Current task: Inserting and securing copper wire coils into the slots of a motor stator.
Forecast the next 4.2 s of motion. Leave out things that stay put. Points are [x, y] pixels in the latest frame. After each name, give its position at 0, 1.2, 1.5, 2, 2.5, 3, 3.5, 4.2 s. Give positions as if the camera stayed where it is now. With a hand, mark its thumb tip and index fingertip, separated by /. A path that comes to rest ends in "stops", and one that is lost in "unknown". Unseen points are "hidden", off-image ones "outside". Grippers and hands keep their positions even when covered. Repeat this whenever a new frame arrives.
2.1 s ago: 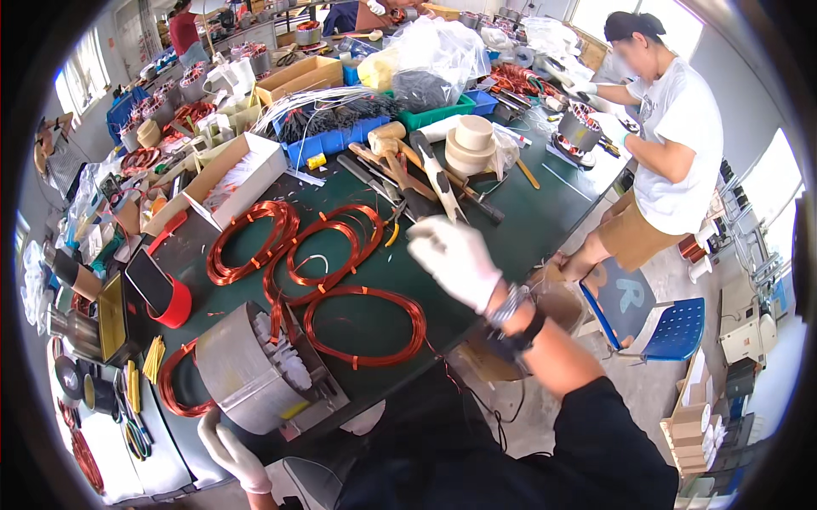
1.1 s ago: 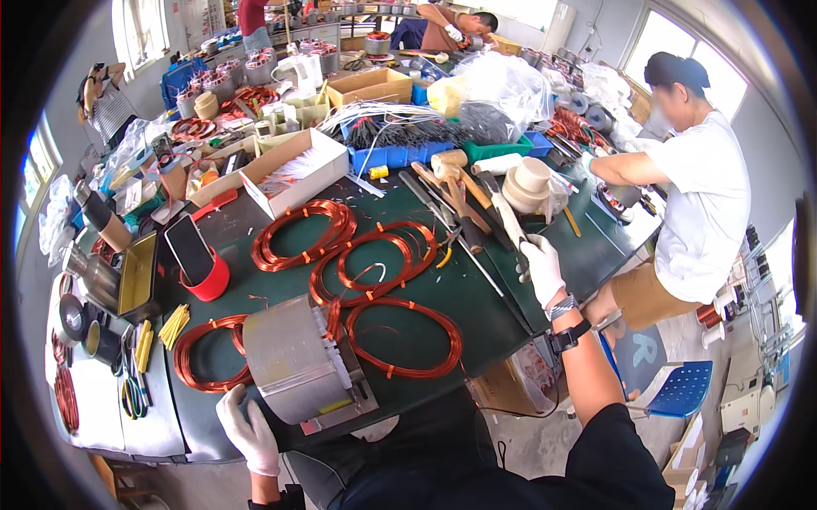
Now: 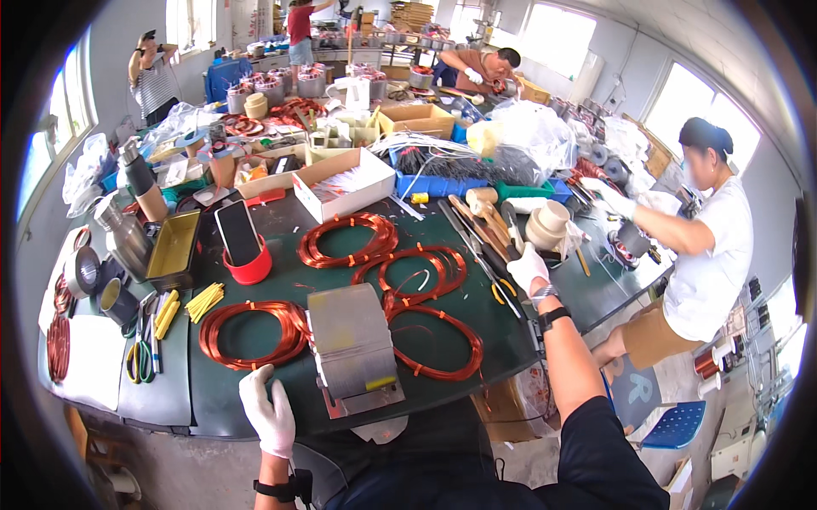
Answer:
steel chisel-like tool with rounded head: [516, 237] [119, 369] [107, 353] [110, 364] stops
left hand: [273, 386]/[267, 368] [133, 358]/[137, 361] [120, 355]/[115, 362] [145, 383]/[135, 367] [232, 398]/[229, 384] [230, 398]/[225, 380] [230, 395]/[226, 380] [237, 383]/[233, 371]
right hand: [510, 261]/[522, 252] [445, 381]/[429, 342] [477, 362]/[460, 332] [470, 353]/[466, 331] [502, 303]/[505, 295] [463, 253]/[468, 251] [466, 251]/[469, 254] [468, 261]/[472, 258]

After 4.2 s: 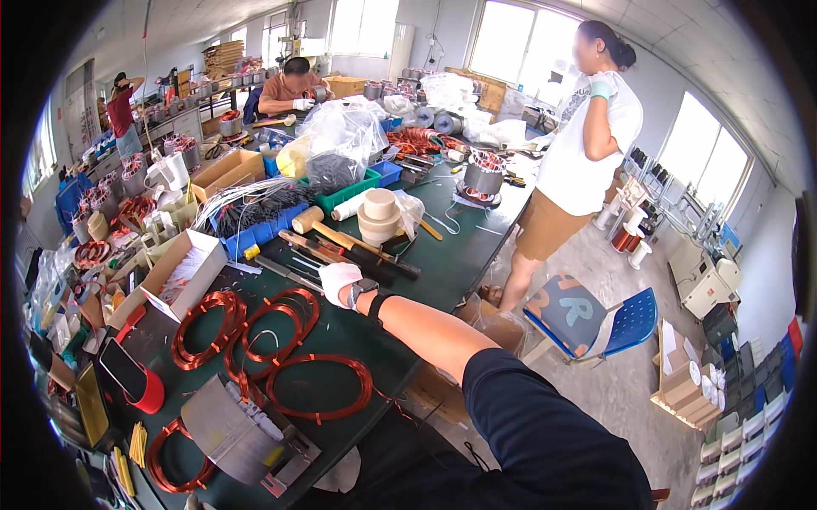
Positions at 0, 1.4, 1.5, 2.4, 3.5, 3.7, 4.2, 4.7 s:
flat steel blade with dark handle: [334, 265] [341, 353] [338, 364] [330, 364] [327, 397] [315, 408] [310, 418] [258, 451]
left hand: [200, 501]/[191, 492] [217, 509]/[202, 492] [228, 509]/[215, 491] outside/[234, 502] [247, 479]/[242, 458] [256, 437]/[253, 415] [223, 470]/[216, 452] [195, 456]/[189, 442]
right hand: [326, 285]/[329, 280] [361, 361]/[354, 348] [364, 365]/[350, 352] [318, 407]/[305, 399] [357, 375]/[327, 374] [349, 376]/[314, 380] [325, 392]/[308, 390] [280, 433]/[280, 423]

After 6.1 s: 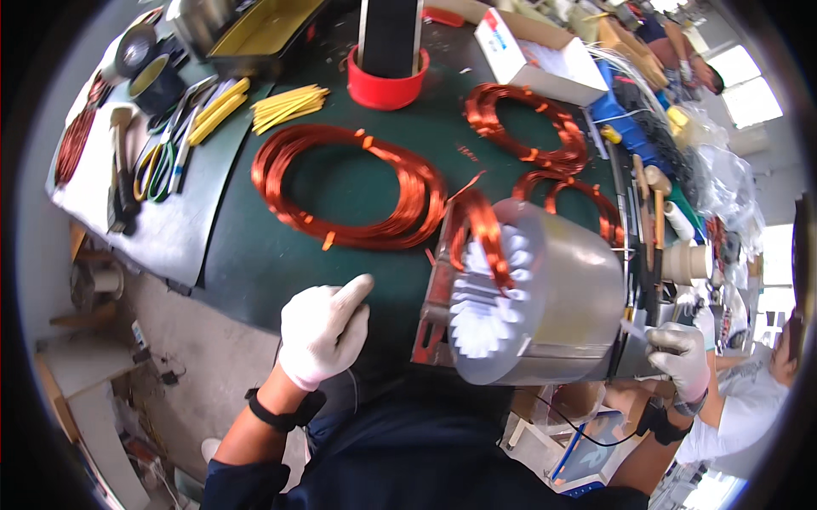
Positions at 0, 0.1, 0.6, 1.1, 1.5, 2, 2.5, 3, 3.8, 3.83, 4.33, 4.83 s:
flat steel blade with dark handle: [638, 333] [656, 336] [641, 304] [627, 280] [630, 292] stops
black-handled steel rod tool with block tip: hidden hidden hidden hidden hidden hidden [659, 298] [644, 279] [657, 286] [657, 287] [591, 322] [581, 317]
left hand: [356, 306]/[366, 280] [355, 307]/[365, 281] [345, 297]/[358, 278] [314, 274]/[319, 249] [339, 277]/[331, 253] [310, 275]/[315, 261] [321, 287]/[326, 275] [308, 290]/[322, 273] [312, 292]/[315, 275] [311, 293]/[313, 276] [279, 297]/[267, 261] [276, 295]/[272, 274]
right hand: [656, 355]/[651, 339] [669, 358]/[665, 348] [653, 153]/[654, 121] [621, 309]/[625, 299] [593, 319]/[605, 307] [584, 319]/[591, 315] [628, 315]/[632, 307] [626, 258]/[634, 251] [649, 309]/[633, 305] [649, 311]/[633, 307] [590, 358]/[598, 330] [584, 352]/[589, 326]

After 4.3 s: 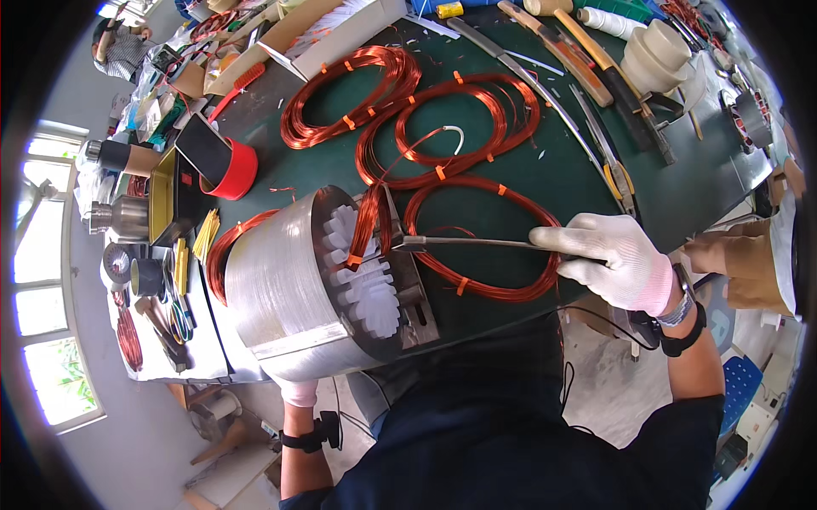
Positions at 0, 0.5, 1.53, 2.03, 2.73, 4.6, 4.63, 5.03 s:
black-handled steel rod tool with block tip: [488, 242] [471, 244] [439, 415] [403, 398] [386, 363] [384, 319] stops
left hand: [296, 348]/[276, 328] [299, 346]/[289, 334] [357, 438]/[352, 418] [354, 403]/[367, 392] [315, 340]/[327, 334] [454, 348]/[449, 319] [456, 349]/[451, 320] [473, 320]/[484, 294]
right hand: [565, 269]/[537, 235] [553, 265]/[520, 236] [531, 399]/[500, 383] [496, 411]/[481, 387] [512, 248]/[513, 236] [503, 350]/[517, 338] [502, 351]/[516, 338] [509, 365]/[520, 355]

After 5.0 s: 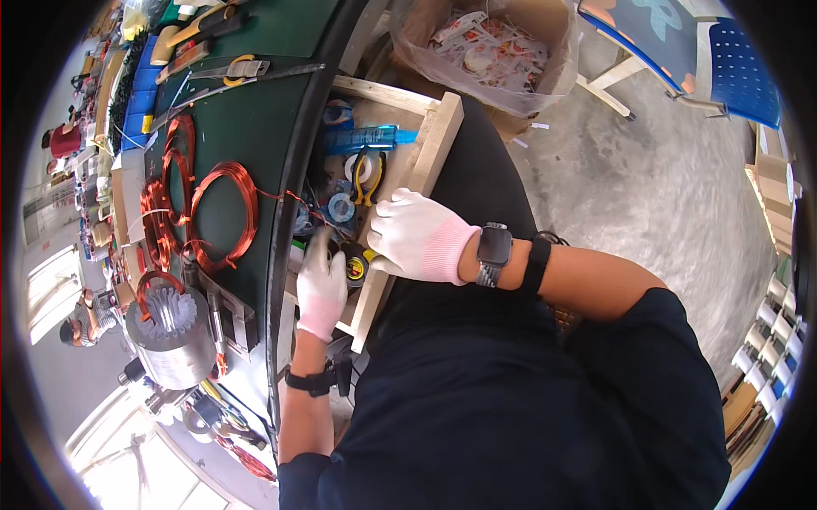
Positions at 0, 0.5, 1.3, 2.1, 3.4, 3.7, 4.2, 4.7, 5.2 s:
black-handled steel rod tool with hooked tip: hidden hidden hidden hidden hidden hidden [347, 262] [414, 207] [426, 191]
left hand: [337, 253]/[327, 226] [339, 238]/[344, 214] [338, 209]/[344, 218] [342, 204]/[353, 211] [335, 184]/[315, 166] [332, 220]/[322, 204] [348, 252]/[334, 223] [321, 245]/[325, 221] [338, 244]/[327, 222]
right hand: [379, 264]/[388, 245] [388, 263]/[390, 244] [401, 254]/[393, 234] [393, 256]/[389, 235] [382, 262]/[389, 244] [379, 265]/[387, 246] [323, 221]/[328, 200] [481, 222]/[450, 203] [520, 197]/[482, 180]

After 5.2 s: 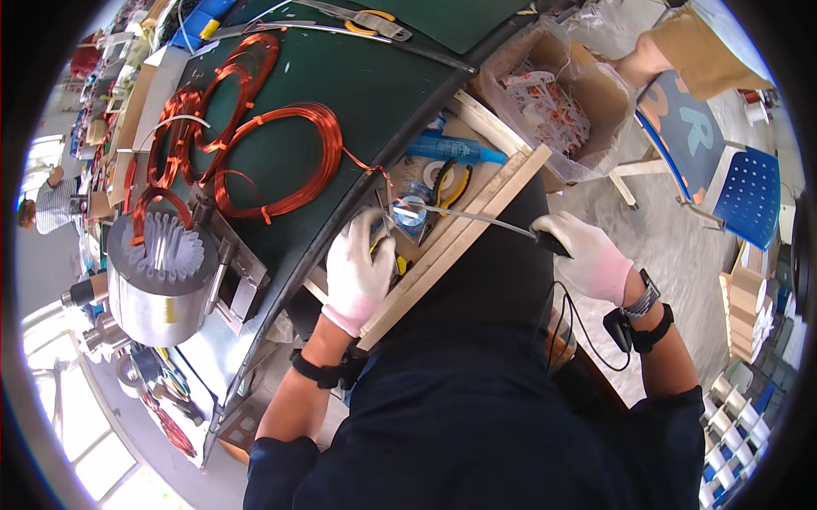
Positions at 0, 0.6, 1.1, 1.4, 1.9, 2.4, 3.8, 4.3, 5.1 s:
black-handled steel rod tool with hooked tip: [485, 221] [549, 197] [383, 145] [289, 146] [204, 259] [218, 242] [205, 186] [230, 178] [246, 174]
wooden tool drawer: [431, 214] [418, 218] [386, 253] [355, 287] hidden hidden hidden hidden hidden
left hand: [384, 239]/[380, 213] [460, 293]/[448, 241] [388, 238]/[384, 211] [353, 316]/[357, 294] [198, 305]/[177, 293] [202, 291]/[181, 277] [124, 352]/[111, 328] [304, 214]/[243, 184] [313, 218]/[255, 181]
right hand: [563, 253]/[538, 229] [607, 233]/[612, 212] [470, 140]/[484, 125] [325, 119]/[337, 100] [239, 149]/[225, 134] [268, 143]/[254, 121] [226, 149]/[255, 100] [241, 141]/[261, 88] [269, 125]/[281, 76]

